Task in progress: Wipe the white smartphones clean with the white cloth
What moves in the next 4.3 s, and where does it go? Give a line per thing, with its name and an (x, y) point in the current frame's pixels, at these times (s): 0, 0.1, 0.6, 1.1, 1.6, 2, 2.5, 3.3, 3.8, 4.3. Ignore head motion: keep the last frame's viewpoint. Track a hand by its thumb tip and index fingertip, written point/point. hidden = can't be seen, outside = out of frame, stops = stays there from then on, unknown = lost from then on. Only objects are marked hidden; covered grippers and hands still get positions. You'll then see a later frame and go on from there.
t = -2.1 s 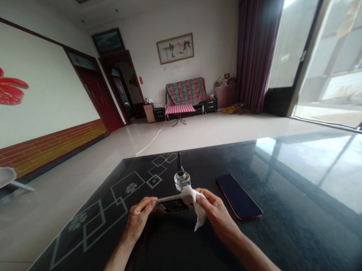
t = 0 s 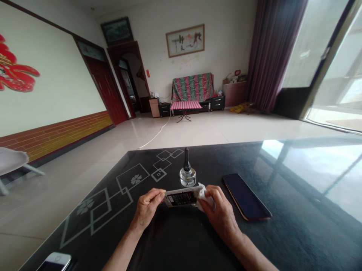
white cloth: (204, 196) (203, 196) (204, 199) (201, 198) (202, 199) (201, 198) (201, 201) (203, 203) (202, 204) (212, 194)
right hand: (203, 199)/(206, 198) (203, 198)/(206, 199) (206, 195)/(209, 196) (204, 199)/(206, 199) (206, 196)/(210, 198) (205, 196)/(209, 198) (205, 196)/(210, 199) (204, 197)/(208, 198) (205, 195)/(207, 197) (215, 189)/(218, 190)

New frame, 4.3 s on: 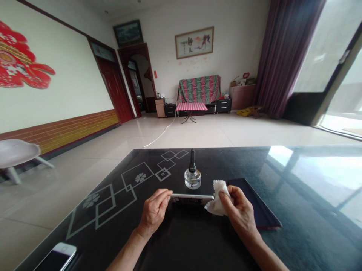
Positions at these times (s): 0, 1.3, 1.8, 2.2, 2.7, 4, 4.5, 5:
white smartphone with exposed battery: (192, 198) (197, 217) (196, 216) (194, 217) (197, 218) (195, 214) (189, 203) (191, 203)
white cloth: (218, 198) (205, 208) (203, 204) (189, 209) (179, 212) (212, 213) (211, 238) (215, 241)
left hand: (168, 197)/(174, 193) (187, 232)/(185, 197) (181, 233)/(182, 193) (182, 234)/(182, 191) (182, 234)/(180, 188) (176, 228)/(184, 196) (173, 216)/(177, 191) (181, 216)/(179, 192)
right hand: (221, 193)/(224, 194) (213, 212)/(208, 208) (208, 208)/(202, 205) (197, 214)/(188, 210) (189, 221)/(179, 219) (218, 215)/(211, 210) (214, 223)/(210, 222) (209, 220)/(212, 199)

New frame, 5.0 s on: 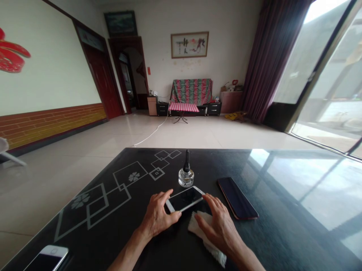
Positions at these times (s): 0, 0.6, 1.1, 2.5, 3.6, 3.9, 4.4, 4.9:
white smartphone with exposed battery: (185, 199) (186, 199) (188, 199) (238, 202) (235, 195) stops
white cloth: (204, 234) (204, 234) (204, 234) (204, 234) (204, 234) (204, 234) (204, 240) (197, 225)
left hand: (176, 212)/(173, 190) (181, 212)/(174, 189) (182, 212)/(175, 191) (233, 219)/(234, 199) (232, 214)/(237, 201) (231, 212)/(236, 201) (179, 215)/(184, 205) (128, 245)/(135, 230)
right hand: (200, 214)/(203, 196) (189, 219)/(200, 192) (209, 202)/(205, 193) (255, 189)/(248, 186) (247, 189)/(239, 182) (252, 189)/(246, 183) (206, 230)/(200, 219) (201, 230)/(196, 216)

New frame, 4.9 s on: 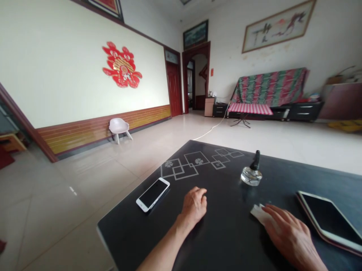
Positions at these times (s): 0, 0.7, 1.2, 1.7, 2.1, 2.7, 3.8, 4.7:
white cloth: (262, 216) (277, 226) (277, 226) (277, 226) (270, 224) (275, 214) (249, 204) (238, 201)
white smartphone with black screen: (153, 193) (156, 193) (166, 191) (217, 207) (229, 208) (245, 208) (242, 207) (246, 207)
left hand: (204, 197)/(207, 192) (148, 209)/(146, 190) (156, 205)/(157, 184) (209, 222)/(211, 198) (221, 219)/(223, 194) (234, 217)/(236, 191) (231, 215)/(231, 185) (229, 212)/(232, 184)
right hand: (267, 220)/(262, 209) (171, 190)/(167, 180) (183, 189)/(177, 180) (246, 214)/(237, 207) (275, 222)/(265, 211) (282, 208)/(279, 206) (252, 202)/(247, 196) (244, 203)/(235, 197)

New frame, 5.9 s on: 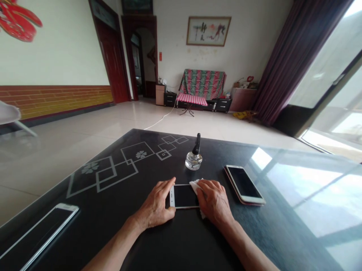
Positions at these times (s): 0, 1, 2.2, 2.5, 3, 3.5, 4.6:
white cloth: (197, 193) (184, 190) (181, 190) (178, 184) (180, 193) (188, 188) (213, 204)
left hand: (168, 206)/(177, 178) (169, 201)/(176, 177) (165, 200)/(175, 176) (165, 198)/(173, 175) (165, 198)/(174, 175) (170, 198)/(175, 177) (174, 198)/(176, 177)
right hand: (199, 188)/(195, 185) (186, 192)/(182, 191) (187, 198)/(178, 193) (182, 190)/(175, 187) (187, 203)/(178, 198) (192, 192)/(185, 190) (216, 198)/(212, 196)

